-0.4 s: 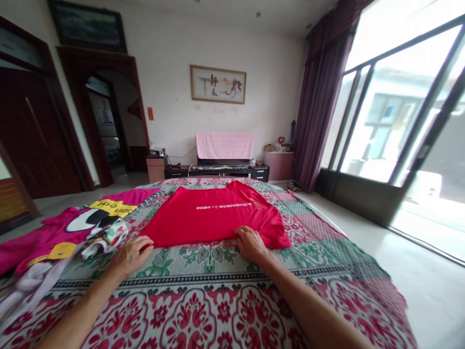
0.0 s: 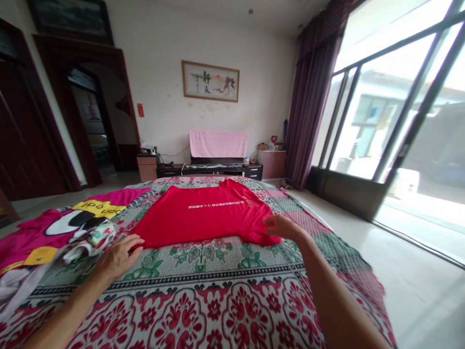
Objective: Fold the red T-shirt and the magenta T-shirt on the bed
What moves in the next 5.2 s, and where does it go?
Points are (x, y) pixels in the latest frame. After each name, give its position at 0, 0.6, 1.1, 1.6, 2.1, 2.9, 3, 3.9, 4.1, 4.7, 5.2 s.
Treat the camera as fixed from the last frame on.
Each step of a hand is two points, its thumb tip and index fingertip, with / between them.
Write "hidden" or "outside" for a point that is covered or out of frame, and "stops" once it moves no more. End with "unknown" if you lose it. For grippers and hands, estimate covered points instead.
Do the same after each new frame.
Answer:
red T-shirt: (205, 213) (210, 214) (209, 215) (209, 215) (209, 212) (212, 213) (211, 214) (210, 213) (210, 210) (209, 201) (209, 202)
left hand: (142, 246)/(146, 243) (249, 237)/(248, 235) (240, 251)/(250, 255) (239, 248)/(250, 243) (178, 235)/(182, 233) (145, 245)/(149, 242) (137, 248)/(146, 244) (139, 236)/(142, 237) (148, 220)/(148, 221) (142, 220)/(144, 211) (150, 213)/(148, 215)
right hand: (268, 229)/(261, 226) (272, 237)/(274, 242) (273, 233)/(277, 239) (278, 233)/(283, 239) (247, 233)/(245, 233) (272, 224)/(269, 225) unknown

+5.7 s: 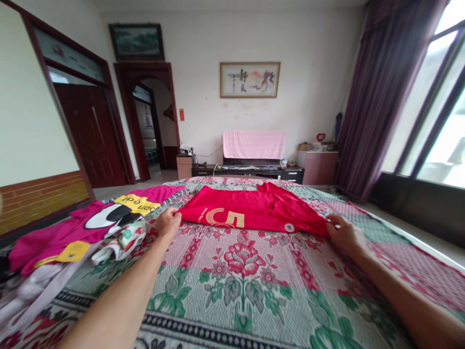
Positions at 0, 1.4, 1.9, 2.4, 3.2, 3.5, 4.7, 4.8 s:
red T-shirt: (248, 211) (247, 225) (247, 224) (246, 224) (247, 229) (249, 240) (240, 239) (240, 238)
right hand: (328, 223)/(326, 219) (330, 235)/(334, 243) (330, 237)/(353, 247) (334, 237)/(335, 240) (341, 241)/(333, 239) (347, 250)/(345, 252) (277, 236)/(272, 236) (291, 227)/(285, 227)

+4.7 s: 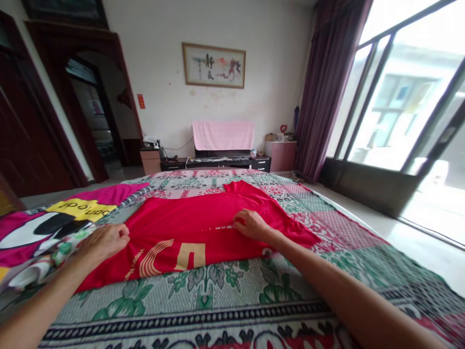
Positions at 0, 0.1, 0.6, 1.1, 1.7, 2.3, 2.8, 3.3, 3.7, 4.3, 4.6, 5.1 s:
left hand: (124, 234)/(126, 236) (125, 230)/(129, 227) (138, 236)/(141, 236) (137, 236)/(141, 235) (137, 236)/(140, 236) (120, 235)/(121, 235) (137, 223)/(134, 214) (129, 245)/(128, 248) (114, 252)/(119, 250) (116, 241)/(112, 246) (111, 239)/(109, 247) (115, 244)/(112, 249)
right hand: (240, 220)/(236, 220) (251, 210)/(247, 210) (271, 208)/(273, 211) (277, 198)/(274, 198) (282, 214)/(289, 216) (282, 209)/(284, 208) (269, 207)/(270, 201) (262, 227)/(261, 231) (279, 240)/(273, 237) (226, 248)/(224, 252) (179, 264)/(175, 267) (159, 266)/(152, 272)

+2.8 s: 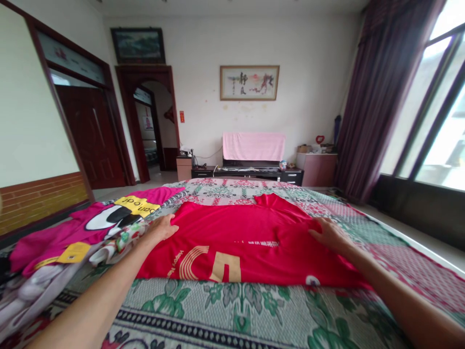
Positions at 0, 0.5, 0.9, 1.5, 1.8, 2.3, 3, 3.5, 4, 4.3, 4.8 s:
left hand: (175, 224)/(173, 216) (170, 244)/(168, 247) (158, 249)/(161, 247) (160, 238)/(155, 243) (156, 236)/(154, 243) (158, 241)/(155, 245) (156, 240)/(149, 247) (154, 236)/(157, 231) (161, 234)/(165, 231) (162, 230)/(166, 226) (150, 258)/(164, 235)
right hand: (310, 228)/(310, 222) (303, 252)/(302, 256) (328, 272)/(319, 266) (263, 267)/(260, 272) (214, 275)/(210, 277) (195, 272)/(189, 276) (196, 270)/(189, 275) (219, 246)/(219, 241) (219, 239)/(216, 240) stops

